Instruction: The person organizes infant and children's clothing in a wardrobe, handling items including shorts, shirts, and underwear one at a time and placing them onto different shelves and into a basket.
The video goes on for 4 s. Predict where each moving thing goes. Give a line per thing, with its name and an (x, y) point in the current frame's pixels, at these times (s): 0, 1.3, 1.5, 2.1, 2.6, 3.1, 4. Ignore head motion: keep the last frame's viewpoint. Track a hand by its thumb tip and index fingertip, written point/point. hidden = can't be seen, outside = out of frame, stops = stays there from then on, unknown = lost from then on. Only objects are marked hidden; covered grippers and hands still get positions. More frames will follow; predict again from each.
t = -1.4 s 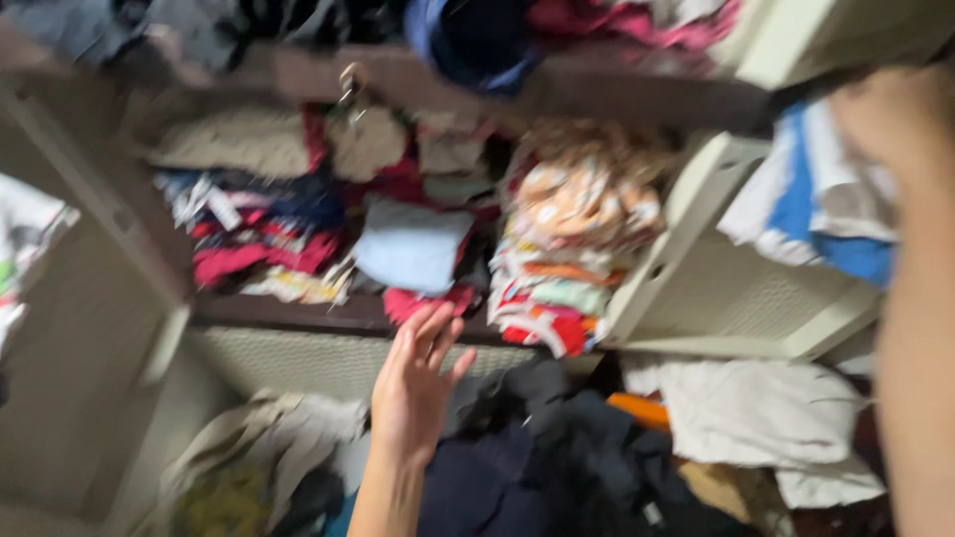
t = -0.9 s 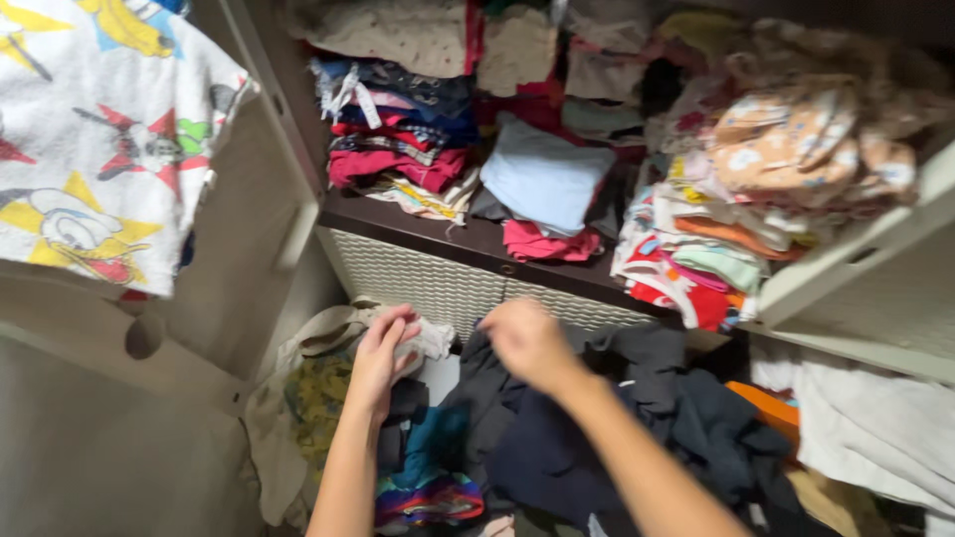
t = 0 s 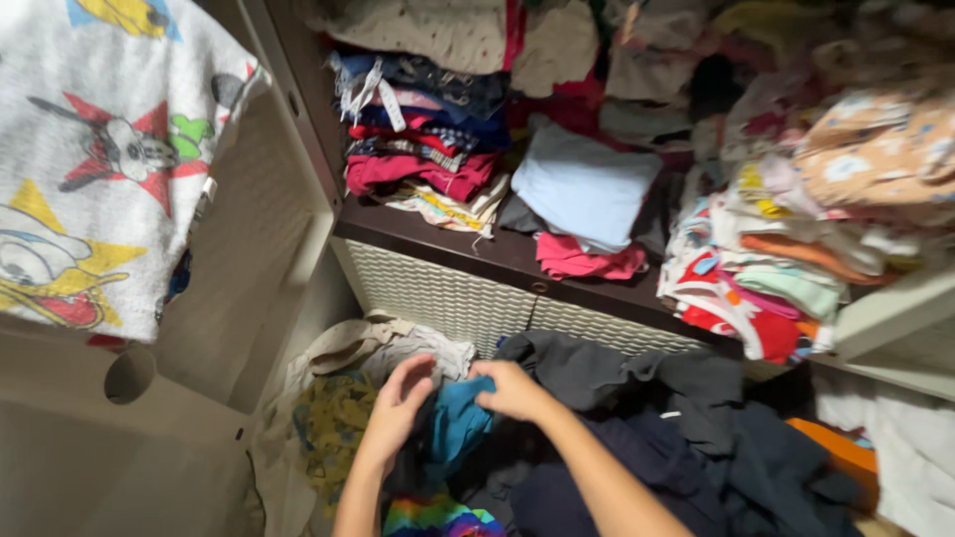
teal shorts: (460, 418) (612, 343) (631, 366) (612, 370) (711, 366) (684, 257) (392, 8)
left hand: (431, 379)/(431, 356) (496, 329)/(478, 314) (483, 340)/(466, 330) (542, 302)/(527, 293) (663, 345)/(628, 260) (627, 387)/(618, 293) (367, 323)/(372, 291)
right hand: (483, 395)/(477, 384) (690, 317)/(710, 307) (697, 326)/(718, 310) (615, 340)/(632, 313) (627, 432)/(655, 382) (590, 307)/(598, 286) outside

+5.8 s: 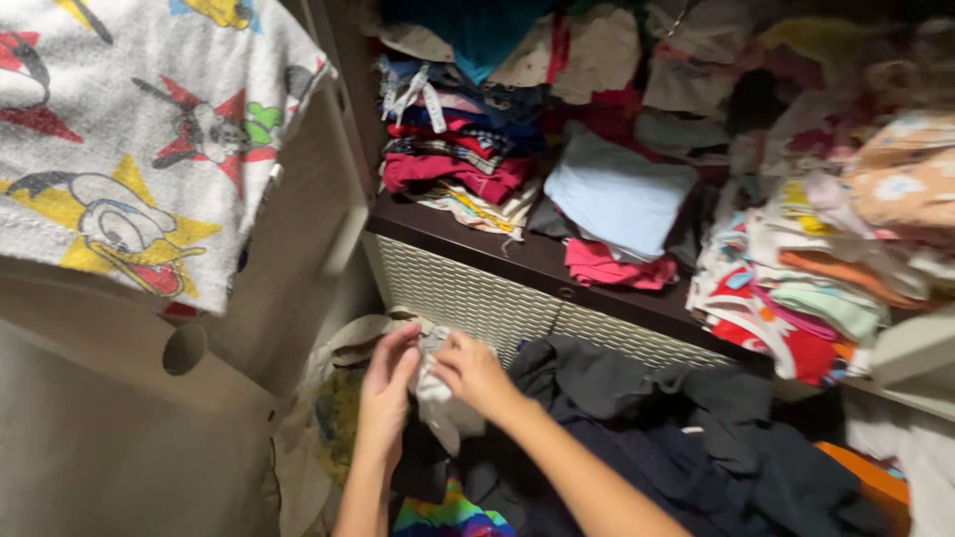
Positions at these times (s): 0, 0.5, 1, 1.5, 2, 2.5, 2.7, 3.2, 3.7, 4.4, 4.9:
plain white shorts: (445, 395) (541, 369) (594, 300) (522, 331) (560, 319) (534, 298) (530, 299) (543, 275) (563, 233) outside outside
left hand: (414, 351)/(415, 327) (512, 307)/(504, 312) (549, 324)/(546, 282) (473, 250)/(467, 249) (484, 248)/(495, 235) (482, 239)/(460, 240) (487, 234)/(486, 227) (449, 192)/(458, 191) (551, 219)/(542, 192) outside (916, 292)/(941, 212)
right hand: (435, 371)/(441, 366) (604, 322)/(608, 327) (626, 288)/(625, 279) (612, 290)/(643, 281) (605, 278)/(612, 265) (592, 288)/(601, 276) (616, 265)/(617, 251) (645, 249)/(643, 231) (553, 281)/(560, 227) outside outside

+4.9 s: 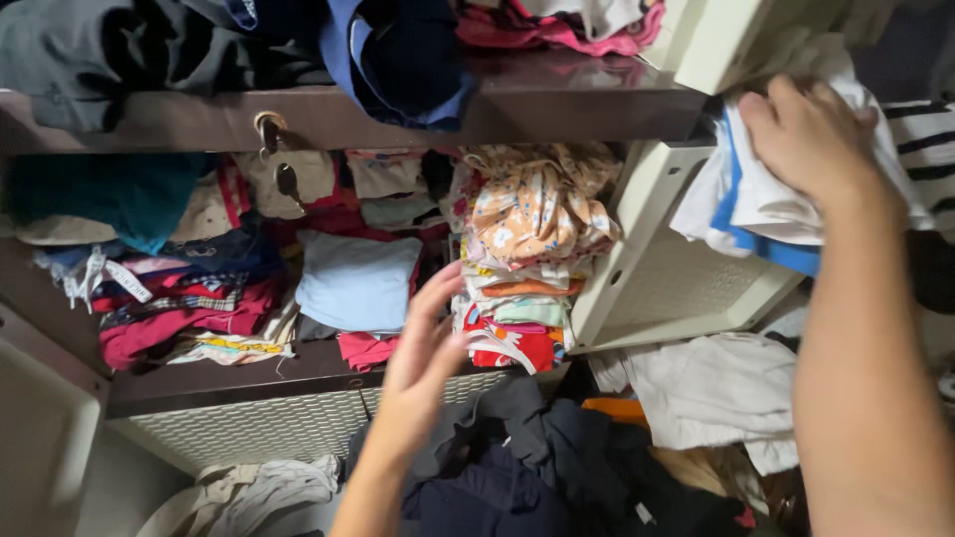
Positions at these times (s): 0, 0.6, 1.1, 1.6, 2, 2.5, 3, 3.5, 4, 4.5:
plain white shorts: (798, 157) (787, 153) (740, 160) stops
white pinstriped shorts: (291, 489) (291, 489) (291, 489) (291, 489) (291, 489) (292, 482) (233, 496) (309, 411) (249, 454) (243, 474)
left hand: (466, 343)/(464, 281) (388, 360)/(387, 319) (388, 367)/(392, 331) (293, 421)/(298, 387) (192, 480)/(198, 450) (193, 481)/(201, 451) (241, 466)/(230, 433) (269, 404)/(281, 377) (309, 395)/(296, 372) (283, 414)/(294, 386)
right hand: (753, 101)/(768, 90) (749, 81)/(761, 74) (767, 56)/(761, 71) (373, 394)/(368, 395) (299, 482)/(290, 483) (313, 519)/(304, 500) (262, 464)/(253, 467) (406, 330)/(390, 337) (347, 362)/(347, 348) (354, 363)/(330, 362)

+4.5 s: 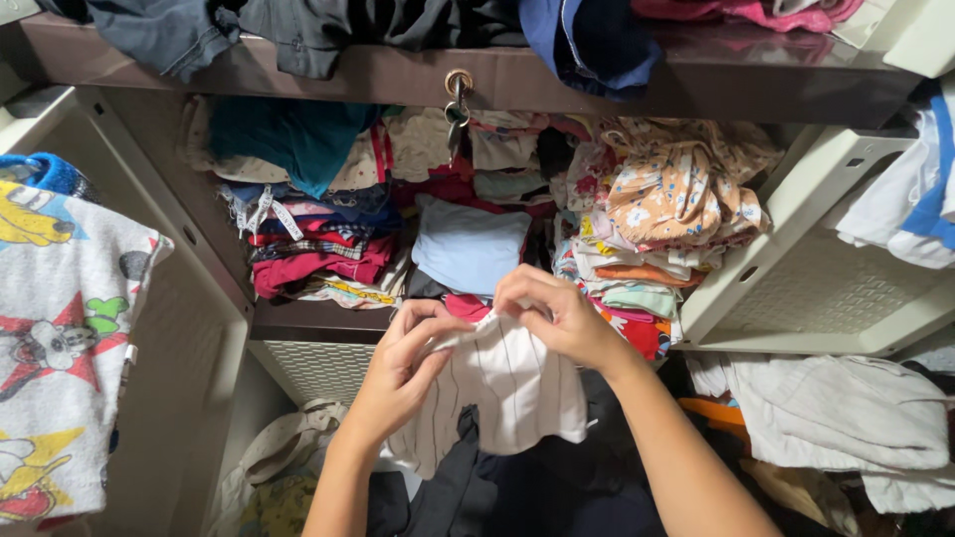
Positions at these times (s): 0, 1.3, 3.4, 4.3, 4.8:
white pinstriped shorts: (492, 385) (535, 340) hidden hidden hidden
yellow Minion-print shirt: (281, 507) (281, 507) (281, 507) outside (356, 454)
left hand: (451, 352)/(463, 327) (505, 302)/(477, 283) (422, 360)/(426, 333) (238, 502)/(243, 480) (341, 431)/(315, 406)
right hand: (518, 315)/(500, 310) (517, 355)/(509, 306) (883, 206)/(878, 173) (315, 535)/(315, 527) (364, 403)/(361, 392)

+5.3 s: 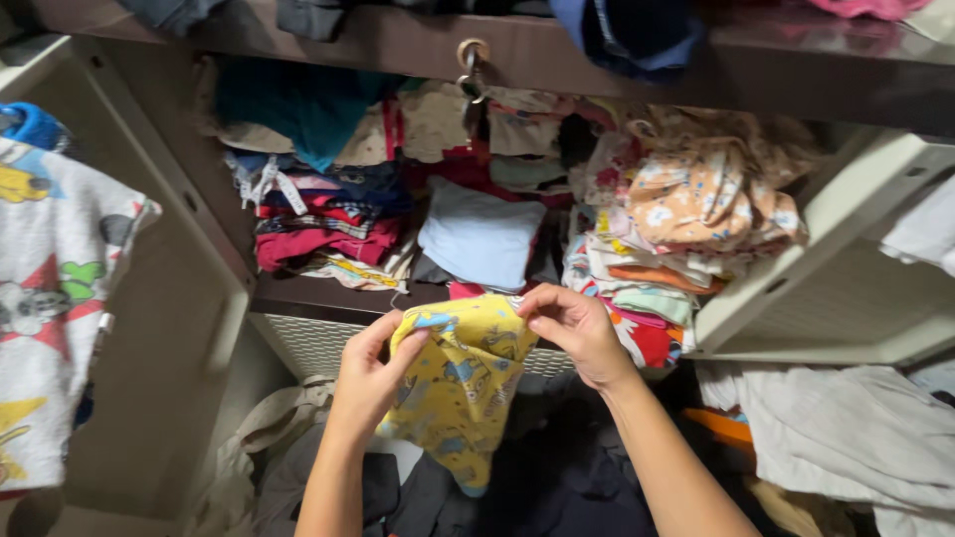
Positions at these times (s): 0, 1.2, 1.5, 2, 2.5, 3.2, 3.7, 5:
yellow Minion-print shirt: (460, 380) (455, 376) (456, 373) (427, 376) (461, 395) (434, 382) (451, 338) (363, 362)
left hand: (428, 336)/(429, 329) (351, 365)/(333, 354) (332, 356)/(321, 344) (336, 367)/(345, 309) (468, 364)/(482, 326) (344, 347)/(391, 332) (353, 332)/(357, 314) (365, 377)/(325, 275)
right hand: (530, 323)/(521, 312) (550, 309)/(563, 293) (559, 294)/(570, 279) (560, 291)/(544, 237) (533, 297)/(497, 303) (532, 271)/(507, 285) (548, 266)/(552, 261) (389, 353)/(413, 249)

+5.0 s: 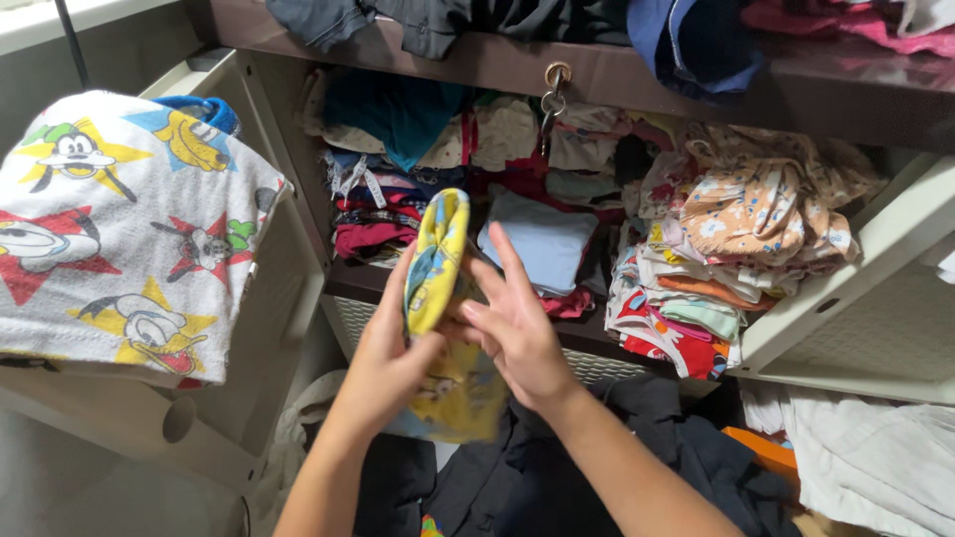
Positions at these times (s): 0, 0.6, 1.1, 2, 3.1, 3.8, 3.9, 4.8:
yellow Minion-print shirt: (445, 321) (520, 310) outside (114, 250) stops
pale lavender shorts: (349, 443) (349, 443) (349, 443) (349, 443) (365, 429) (423, 376) (421, 360) (540, 340)
left hand: (451, 330)/(423, 244) (449, 357)/(470, 244) (285, 355)/(335, 316) (262, 383)/(274, 356) (275, 397)/(270, 378) (395, 344)/(399, 343) (388, 330)/(390, 326) (441, 336)/(439, 317)
right hand: (473, 311)/(495, 230) (444, 327)/(453, 284) (23, 190)/outside (313, 276)/(300, 261) (343, 415)/(324, 412) (442, 337)/(452, 323) (469, 316)/(473, 306) (536, 305)/(542, 305)

